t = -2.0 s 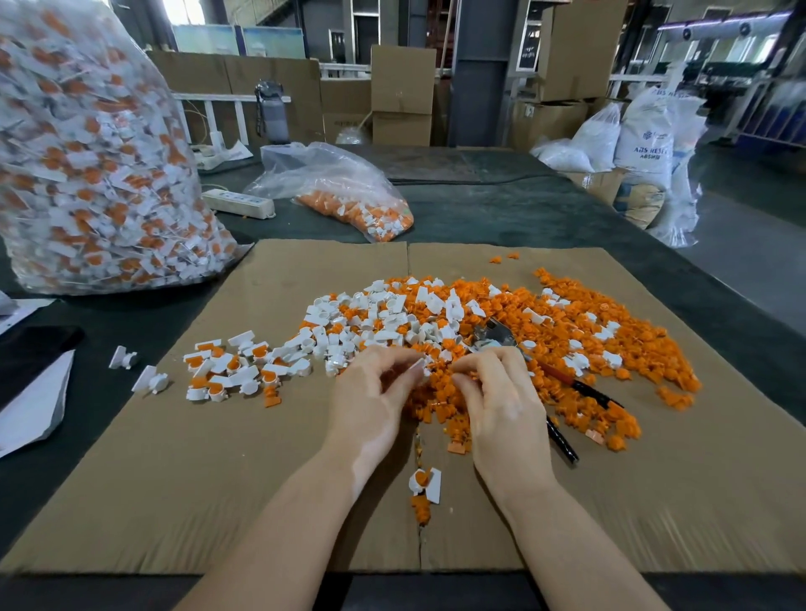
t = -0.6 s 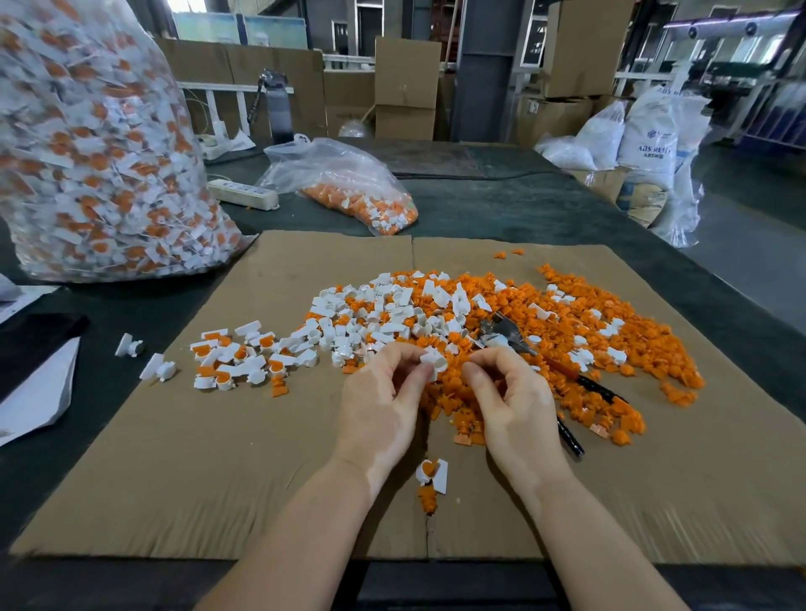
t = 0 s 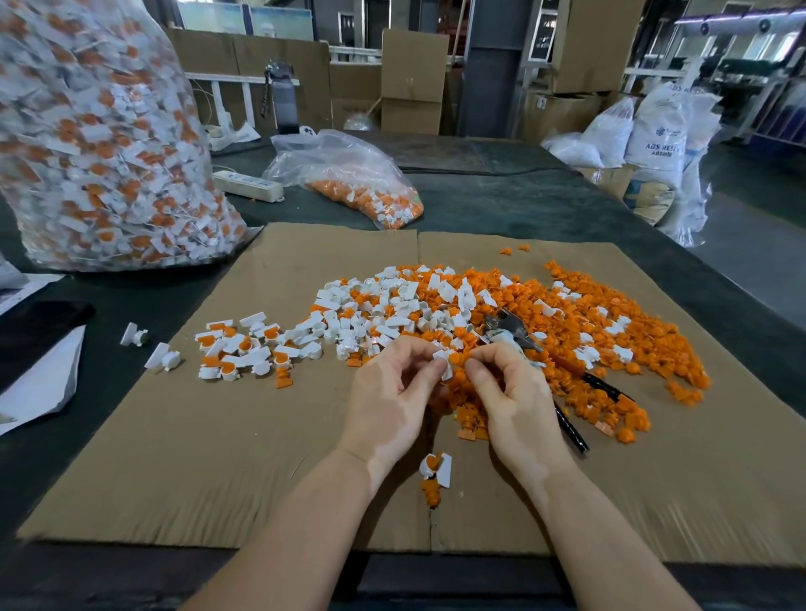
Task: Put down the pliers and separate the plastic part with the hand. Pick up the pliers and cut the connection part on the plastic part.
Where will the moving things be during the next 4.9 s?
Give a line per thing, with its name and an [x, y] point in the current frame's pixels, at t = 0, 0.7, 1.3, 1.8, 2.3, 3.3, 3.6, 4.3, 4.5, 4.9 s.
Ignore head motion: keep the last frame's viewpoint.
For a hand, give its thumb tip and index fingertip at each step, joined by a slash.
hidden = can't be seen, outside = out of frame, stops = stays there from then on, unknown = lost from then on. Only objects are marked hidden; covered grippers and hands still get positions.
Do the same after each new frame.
pliers with red and black handles: [547, 360] [547, 360] [547, 360] [547, 360] [542, 357] [485, 371] [488, 368] [491, 370] [494, 368] [488, 371]
small white and orange plastic part: [443, 363] [449, 370] [435, 370] [430, 360] [423, 343] [420, 319] [423, 318] [426, 315] [428, 314] [426, 325]
left hand: [444, 358]/[450, 357] [448, 364]/[457, 371] [432, 361]/[442, 356] [440, 358]/[438, 359] [433, 341]/[434, 343] [418, 324]/[419, 323] [421, 320]/[419, 321] [425, 317]/[423, 319] [423, 316]/[422, 320] [423, 325]/[427, 330]
right hand: [465, 359]/[456, 367] [457, 378]/[467, 393] [448, 376]/[441, 347] [453, 367]/[459, 339] [518, 368]/[547, 365] [462, 364]/[484, 397] [454, 353]/[478, 390] [457, 345]/[476, 385] [452, 349]/[480, 379] [452, 361]/[475, 382]

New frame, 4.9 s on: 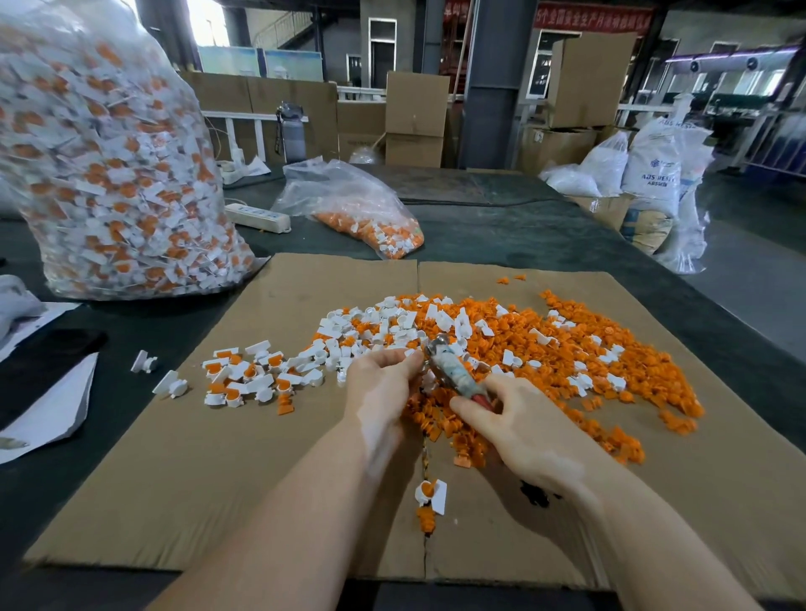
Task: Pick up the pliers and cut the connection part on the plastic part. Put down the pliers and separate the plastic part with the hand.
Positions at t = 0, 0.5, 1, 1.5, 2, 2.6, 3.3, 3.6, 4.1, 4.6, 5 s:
pliers with red and black handles: [480, 399] [480, 398] [530, 384] stops
small white and orange plastic part: [423, 354] [420, 349] [413, 362] [428, 376] [432, 387] [432, 381] hidden hidden hidden hidden hidden
small white and orange plastic part: hidden hidden hidden hidden hidden hidden hidden [352, 362] [419, 368] [432, 384] [432, 385]
left hand: [420, 353]/[424, 358] [418, 351]/[420, 356] [407, 359]/[416, 347] [416, 368]/[427, 358] [440, 395]/[443, 368] [433, 381]/[442, 362] [346, 363]/[346, 348] [356, 359]/[353, 346] [420, 367]/[425, 351] [434, 381]/[444, 374] [421, 378]/[437, 376]
right hand: [447, 389]/[469, 410] [441, 389]/[476, 409] [484, 387]/[527, 372] [449, 390]/[444, 371] [446, 391]/[443, 384] [448, 387]/[445, 380] [450, 389]/[451, 389] [451, 393]/[447, 392] [426, 424]/[435, 416] [463, 384]/[454, 368] [465, 382]/[456, 373]

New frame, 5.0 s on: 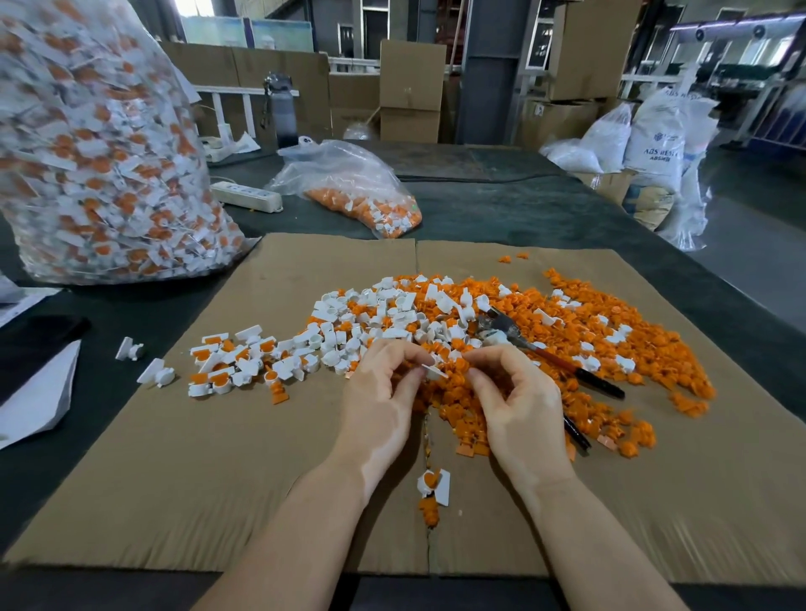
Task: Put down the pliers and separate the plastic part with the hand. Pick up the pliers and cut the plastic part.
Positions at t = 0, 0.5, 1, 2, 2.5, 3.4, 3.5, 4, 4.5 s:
pliers with red and black handles: [538, 363] [538, 363] [538, 363] [538, 363] [538, 363] [536, 363] [536, 364] [519, 356] [488, 378]
small white and orange plastic part: [433, 370] [433, 379] [434, 378] [445, 380] [429, 377] [421, 369] [421, 369] [418, 347] [419, 330]
left hand: [421, 364]/[438, 361] [415, 367]/[442, 365] [437, 380]/[441, 351] [441, 377]/[446, 374] [426, 369]/[436, 365] [431, 369]/[432, 367] [431, 368]/[432, 368] [419, 348]/[420, 347] [412, 330]/[415, 333]
right hand: [468, 367]/[459, 358] [454, 376]/[442, 364] [454, 372]/[448, 358] [450, 384]/[463, 402] [437, 384]/[434, 353] [521, 366]/[549, 356] [515, 372]/[544, 366] [494, 345]/[512, 346] [465, 365]/[471, 397]

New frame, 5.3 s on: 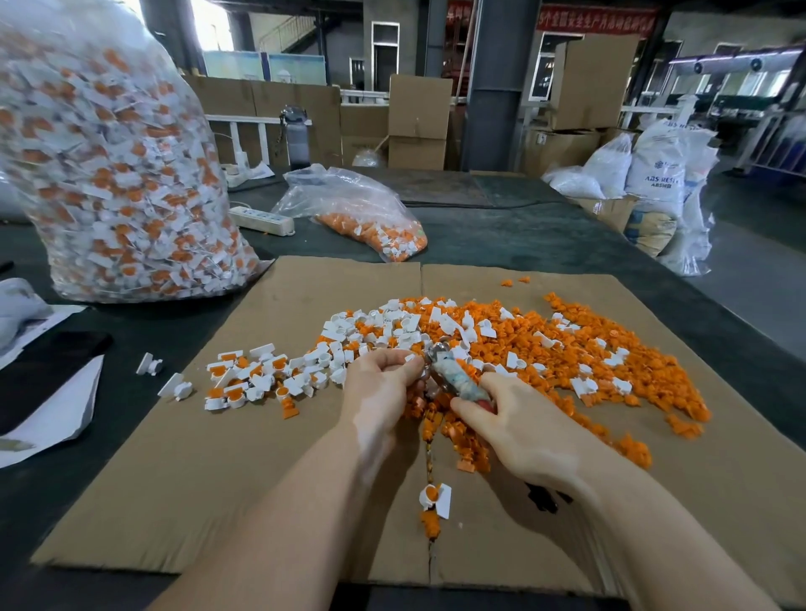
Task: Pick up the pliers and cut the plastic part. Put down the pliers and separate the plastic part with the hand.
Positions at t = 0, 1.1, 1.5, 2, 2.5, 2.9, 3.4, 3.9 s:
pliers with red and black handles: [485, 403] [532, 387] [540, 385] stops
small white and orange plastic part: [422, 360] [423, 372] [423, 375] [428, 383] [431, 390] [433, 394] [436, 403] [433, 383]
left hand: [419, 357]/[424, 359] [417, 367]/[425, 353] [419, 371]/[422, 362] [427, 398]/[437, 362] [436, 401]/[438, 372] [443, 400]/[444, 366] [440, 402]/[443, 369] [425, 379]/[434, 364]
right hand: [447, 389]/[472, 411] [492, 381]/[535, 372] [503, 373]/[542, 371] [442, 396]/[438, 394] [446, 399]/[442, 388] [445, 401]/[442, 398] [448, 404]/[447, 405] [446, 395]/[442, 385]

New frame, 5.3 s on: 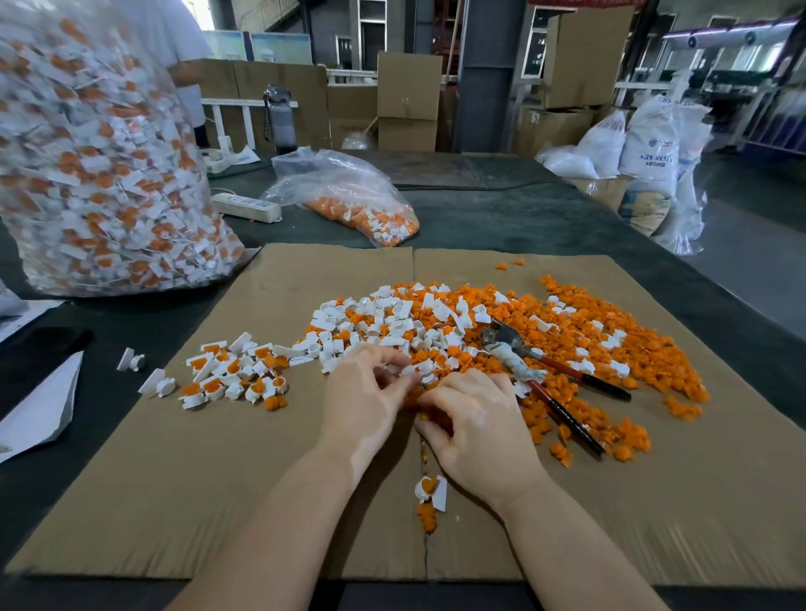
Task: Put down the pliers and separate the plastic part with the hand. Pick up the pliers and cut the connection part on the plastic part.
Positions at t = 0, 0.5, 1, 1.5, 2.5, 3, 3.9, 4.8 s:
pliers with red and black handles: [544, 372] [544, 372] [544, 372] [544, 372] [544, 372] [544, 372] [542, 374] [464, 367]
small white and orange plastic part: [411, 372] [421, 376] [425, 368] [426, 370] [427, 372] [425, 375] [424, 370] [406, 331]
left hand: [416, 369]/[412, 361] [416, 368]/[428, 368] [422, 363]/[430, 354] [423, 366]/[426, 365] [418, 374]/[420, 364] [424, 377]/[433, 359] [427, 372]/[429, 362] [402, 333]/[400, 326]
right hand: [421, 427]/[425, 413] [435, 382]/[449, 383] [459, 375]/[454, 368] [448, 380]/[451, 382] [437, 383]/[444, 383] [433, 384]/[430, 364] [521, 375]/[549, 353] [451, 370]/[465, 402]

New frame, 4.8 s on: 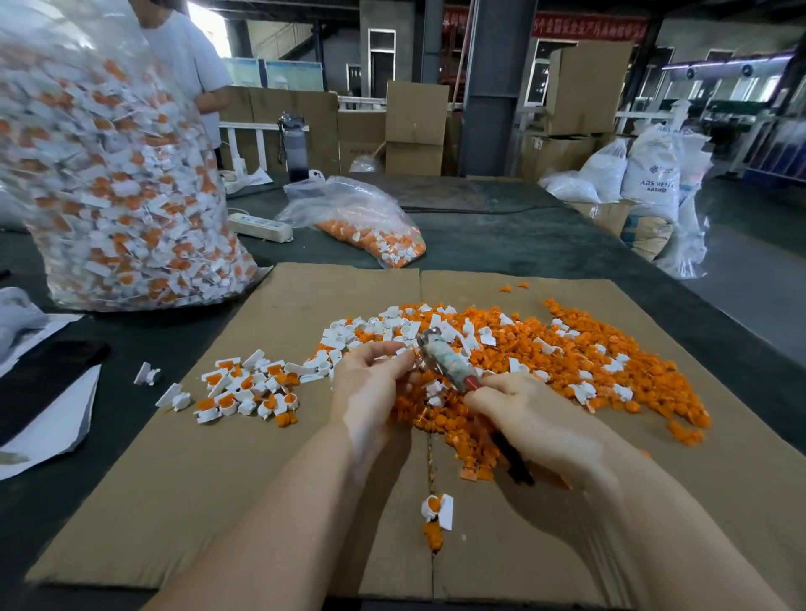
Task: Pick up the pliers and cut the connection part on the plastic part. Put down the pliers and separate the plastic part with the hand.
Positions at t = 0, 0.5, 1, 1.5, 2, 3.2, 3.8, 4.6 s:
pliers with red and black handles: [472, 388] [466, 398] [474, 396] [516, 388] [534, 387] stops
small white and orange plastic part: [414, 352] [407, 351] [411, 350] [410, 368] [423, 381] [380, 374] hidden hidden
left hand: [411, 353]/[409, 347] [403, 350]/[402, 343] [409, 351]/[405, 342] [406, 364]/[411, 349] [416, 375]/[426, 368] [381, 367]/[382, 366] [347, 381]/[340, 377] [349, 372]/[350, 362]
right hand: [459, 391]/[473, 423] [450, 397]/[453, 416] [452, 393]/[464, 407] [493, 387]/[515, 370] [499, 383]/[517, 358] [452, 396]/[455, 395] [451, 398]/[454, 400] [451, 401]/[452, 404]

